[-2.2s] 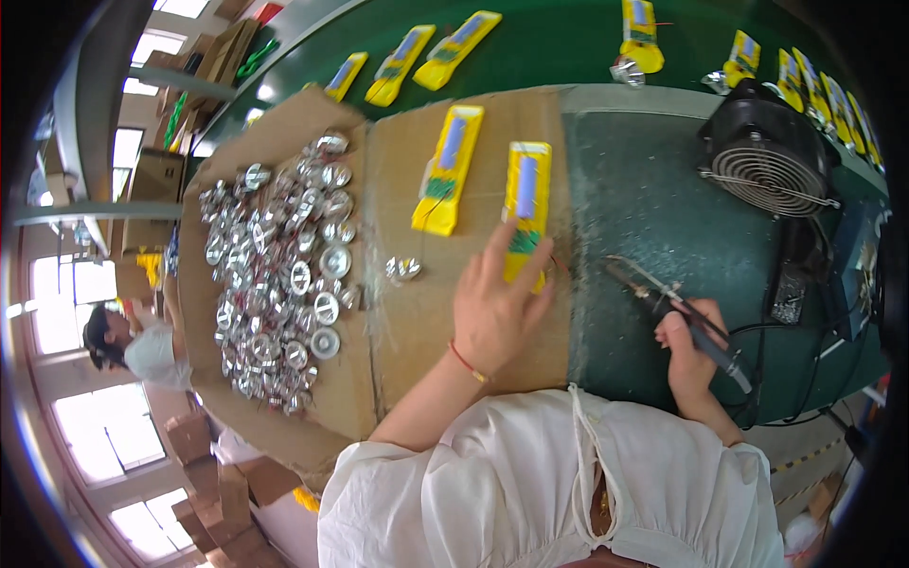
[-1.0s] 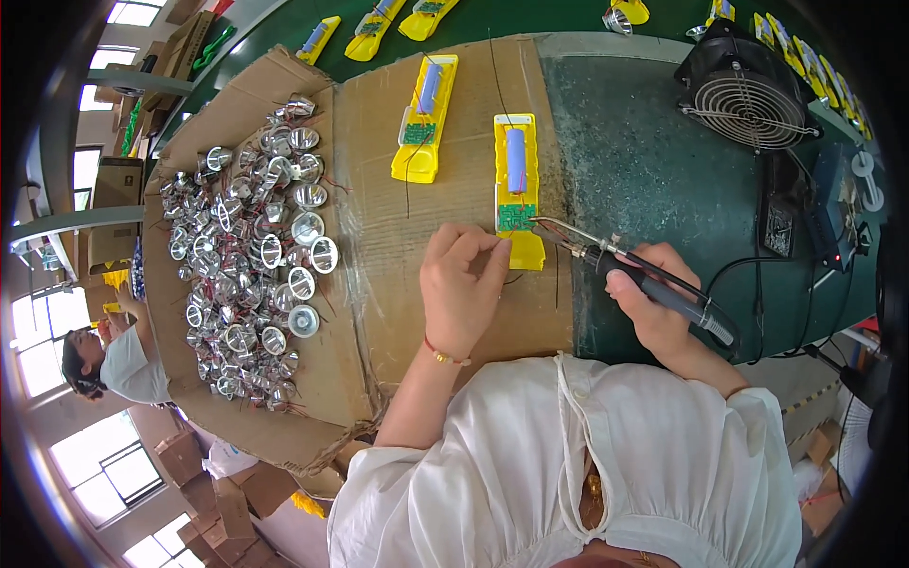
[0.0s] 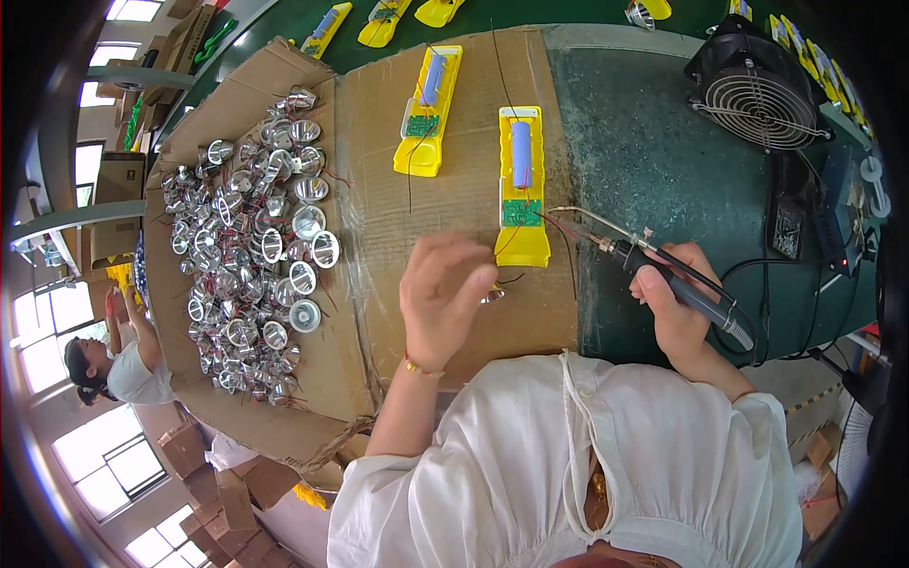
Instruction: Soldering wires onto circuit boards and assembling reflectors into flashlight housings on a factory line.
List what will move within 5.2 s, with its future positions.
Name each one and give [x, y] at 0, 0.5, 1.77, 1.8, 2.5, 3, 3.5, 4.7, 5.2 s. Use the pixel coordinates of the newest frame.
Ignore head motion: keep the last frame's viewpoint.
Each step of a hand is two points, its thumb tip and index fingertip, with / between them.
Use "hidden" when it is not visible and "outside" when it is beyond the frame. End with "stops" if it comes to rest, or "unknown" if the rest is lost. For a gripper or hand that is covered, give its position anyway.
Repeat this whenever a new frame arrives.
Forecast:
soldering iron with solder feed tube: [659, 275] [642, 267] [684, 253] [685, 252] [688, 242] [694, 248] [676, 277] [650, 276] [625, 274]
yellow flashlight housing: [521, 186] [521, 186] [551, 63] [559, 44] outside stops
yellow flashlight housing: [428, 111] [428, 111] [428, 111] [428, 111] [483, 160] [505, 196] stops
silver reflector with wires: [491, 294] [504, 286] [548, 147] [558, 116] [578, 12] stops
left hand: [498, 270]/[488, 250] [514, 235]/[508, 237] [536, 108]/[529, 114] [543, 76]/[536, 81] [498, 186]/[473, 119] [339, 170]/[337, 164] [464, 252]/[456, 256] [501, 243]/[493, 249] [494, 238]/[488, 250]
right hand: [641, 269]/[649, 258] [613, 257]/[623, 249] [670, 242]/[674, 241] [668, 243]/[673, 241] [673, 235]/[675, 228] [680, 234]/[679, 231] [648, 270]/[657, 253] [626, 263]/[631, 251] [600, 266]/[608, 255]

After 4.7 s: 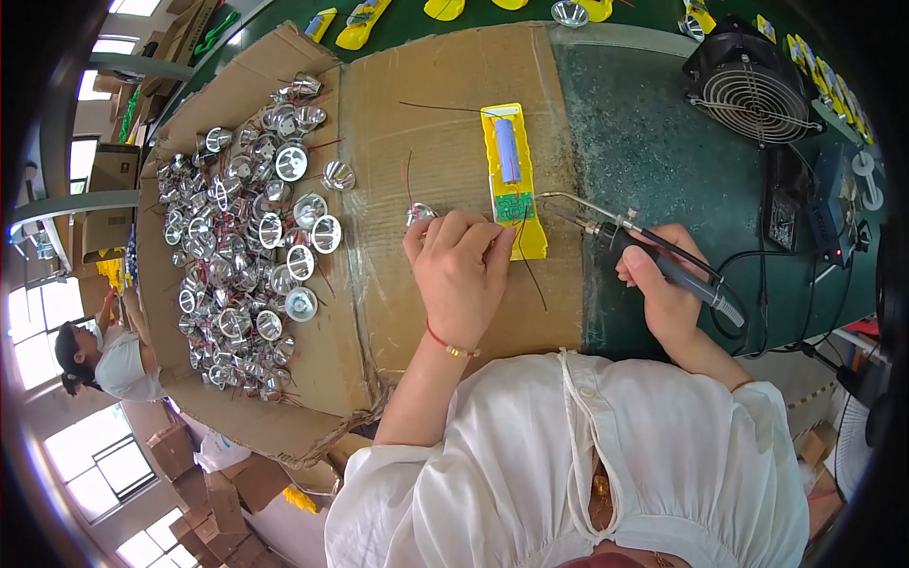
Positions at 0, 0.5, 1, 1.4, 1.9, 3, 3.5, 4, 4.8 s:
soldering iron with solder feed tube: [655, 260] [630, 258] [638, 253] [666, 253] [676, 253] [682, 241] [692, 254] [639, 266] [651, 268]
yellow flashlight housing: [511, 180] [511, 180] [511, 180] [511, 180] [611, 79] [696, 18] stops
silver reflector with wires: [420, 217] [418, 215] [417, 213] [687, 27] stops
silver reflector with wires: hidden hidden hidden hidden hidden [379, 229] [428, 238] [474, 246] [470, 252]
left hand: [508, 228]/[499, 234] [501, 223]/[494, 235] [500, 225]/[496, 236] [457, 207]/[439, 217] [583, 84]/[569, 87] [499, 188]/[457, 147] [449, 218]/[440, 222] [503, 226]/[495, 234] [500, 225]/[491, 229]
right hand: [631, 247]/[635, 236] [606, 250]/[613, 240] [615, 245]/[619, 236] [649, 243]/[653, 236] [651, 247]/[658, 236] [663, 234]/[667, 227] [669, 243]/[672, 232] [608, 256]/[620, 247] [624, 256]/[631, 245]

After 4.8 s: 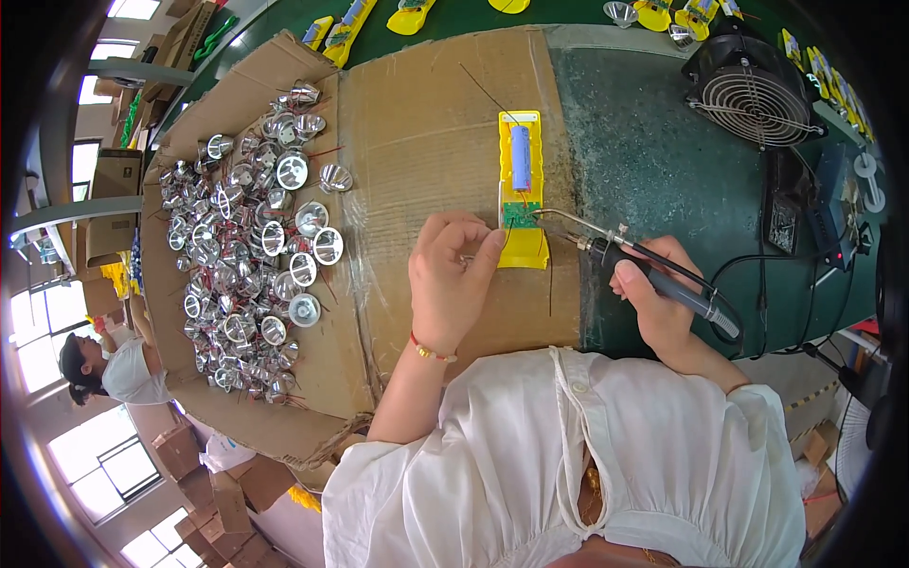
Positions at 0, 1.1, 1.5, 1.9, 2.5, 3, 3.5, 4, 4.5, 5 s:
soldering iron with solder feed tube: [648, 274] [674, 270] [680, 270] [676, 268] [678, 264] [685, 266] [685, 266] [688, 257] [687, 258] [669, 267]
yellow flashlight housing: [521, 189] [521, 189] [514, 188] [515, 191] [514, 192] [522, 191] [504, 178] [513, 157] [522, 159] outside
silver reflector with wires: [467, 260] [493, 285] [497, 287] [500, 288] [490, 291] hidden hidden hidden hidden hidden
left hand: [497, 232]/[487, 237] [512, 224]/[493, 233] [528, 225]/[493, 241] [501, 228]/[488, 249] [508, 232]/[495, 250] [532, 226]/[496, 247] [501, 221]/[462, 230] [505, 205]/[468, 208] [516, 203]/[475, 204] outside
right hand: [621, 263]/[628, 251] [658, 258]/[661, 251] [661, 256]/[663, 248] [658, 259]/[659, 250] [665, 254]/[664, 244] [669, 252]/[666, 245] [666, 253]/[665, 250] [674, 242]/[672, 240] [669, 246]/[669, 244] [649, 258]/[653, 253]

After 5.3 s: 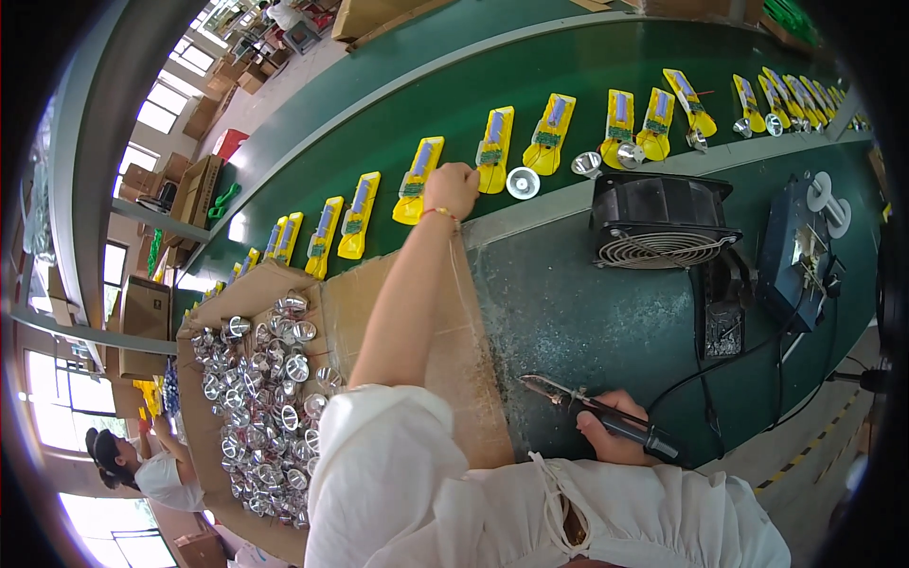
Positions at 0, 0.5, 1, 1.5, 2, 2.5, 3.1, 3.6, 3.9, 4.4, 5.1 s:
soldering iron with solder feed tube: [602, 413] [613, 393] [616, 403] [602, 410] [596, 419] [583, 421] [562, 418] [548, 409] [562, 413] [565, 417] [553, 420]
yellow flashlight housing: [493, 149] [463, 359] stops
silver reflector with wires: [328, 379] [328, 379] [328, 379] [328, 379] [328, 379] [413, 449] hidden hidden hidden [422, 439] [439, 445]
left hand: [477, 169]/[475, 177] [413, 388]/[406, 394] [371, 368]/[364, 365] [342, 421]/[340, 389] [356, 427]/[348, 427] [411, 409]/[420, 424] [443, 394]/[444, 397] [451, 391]/[446, 397] [451, 390]/[445, 397] [431, 399]/[431, 395] [459, 392]/[455, 395]
right hand: [581, 415]/[592, 403] [602, 391]/[608, 384] [600, 396]/[605, 389] [587, 405]/[594, 397] [577, 413]/[585, 403] [559, 418]/[570, 409] [536, 411]/[546, 401] [527, 405]/[535, 397] [538, 406]/[549, 396] [540, 411]/[551, 401] [532, 413]/[542, 406]

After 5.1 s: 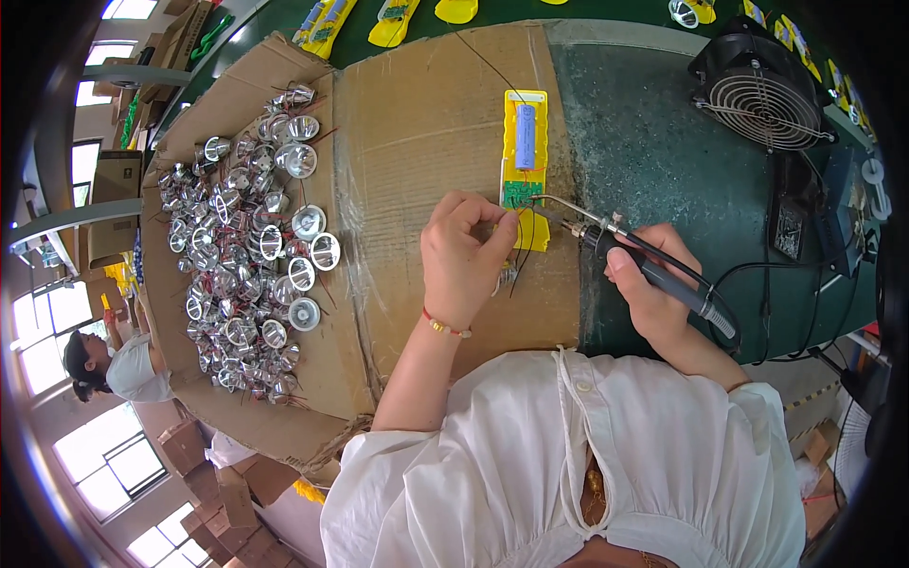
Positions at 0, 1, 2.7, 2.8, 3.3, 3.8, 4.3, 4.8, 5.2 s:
soldering iron with solder feed tube: [639, 263] [684, 255] [658, 284] [639, 283] [637, 268] [650, 265] [637, 257] [628, 254] [663, 286]
yellow flashlight housing: [524, 170] [606, 10] outside stops
silver reflector with wires: [506, 274] [587, 77] [691, 15] stops
left hand: [511, 214]/[504, 219] [575, 25]/[562, 32] [383, 194]/[382, 193] [447, 220]/[446, 221] [502, 221]/[495, 225] [503, 219]/[496, 223] [500, 215]/[494, 221] [503, 209]/[493, 222] [498, 208]/[488, 221]
right hand: [616, 250]/[624, 243] [662, 242]/[668, 239] [629, 279]/[641, 263] [609, 278]/[622, 262] [610, 255]/[624, 249] [619, 253]/[629, 242] [610, 245]/[621, 237] [601, 241]/[611, 235] [632, 272]/[644, 260]

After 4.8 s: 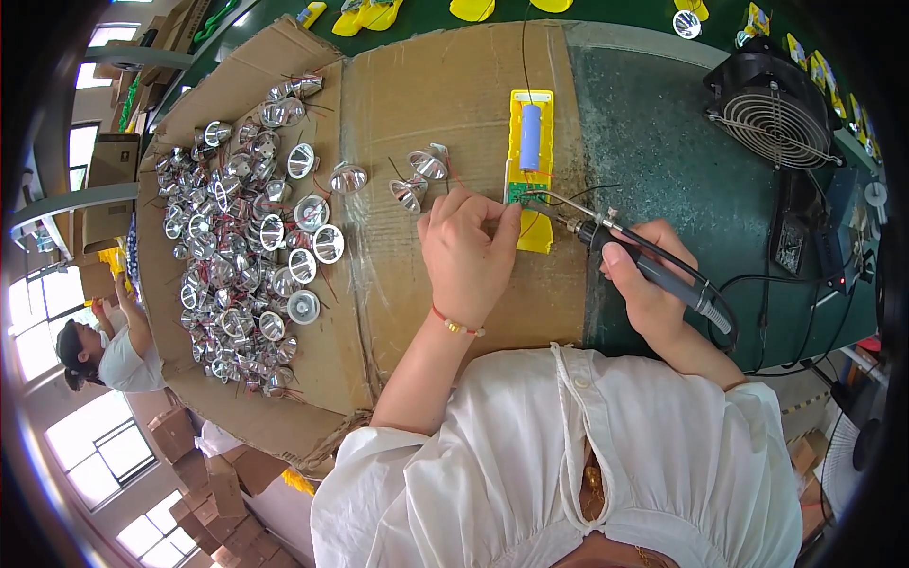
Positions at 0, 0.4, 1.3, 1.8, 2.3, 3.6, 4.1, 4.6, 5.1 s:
soldering iron with solder feed tube: [636, 260] [668, 293] [679, 276] [689, 267] [699, 277] [669, 265] [659, 263] [670, 265] [656, 262]
yellow flashlight housing: [551, 4] [551, 4] outside [544, 162] stops
silver reflector with wires: [409, 193] [409, 193] [409, 193] [409, 193] hidden [478, 230] [497, 229] stops
left hand: [513, 208]/[503, 220] [508, 206]/[497, 219] outside [459, 227]/[422, 199] [483, 218]/[479, 214] [513, 205]/[507, 203] [524, 215]/[519, 214] [522, 212]/[518, 211] [520, 201]/[509, 203]
right hand: [611, 246]/[620, 239] [640, 278]/[651, 266] [652, 264]/[661, 257] [669, 249]/[674, 242] [670, 262]/[680, 250] [645, 248]/[650, 243] [635, 251]/[643, 244] [644, 248]/[650, 241] [632, 245]/[639, 237]

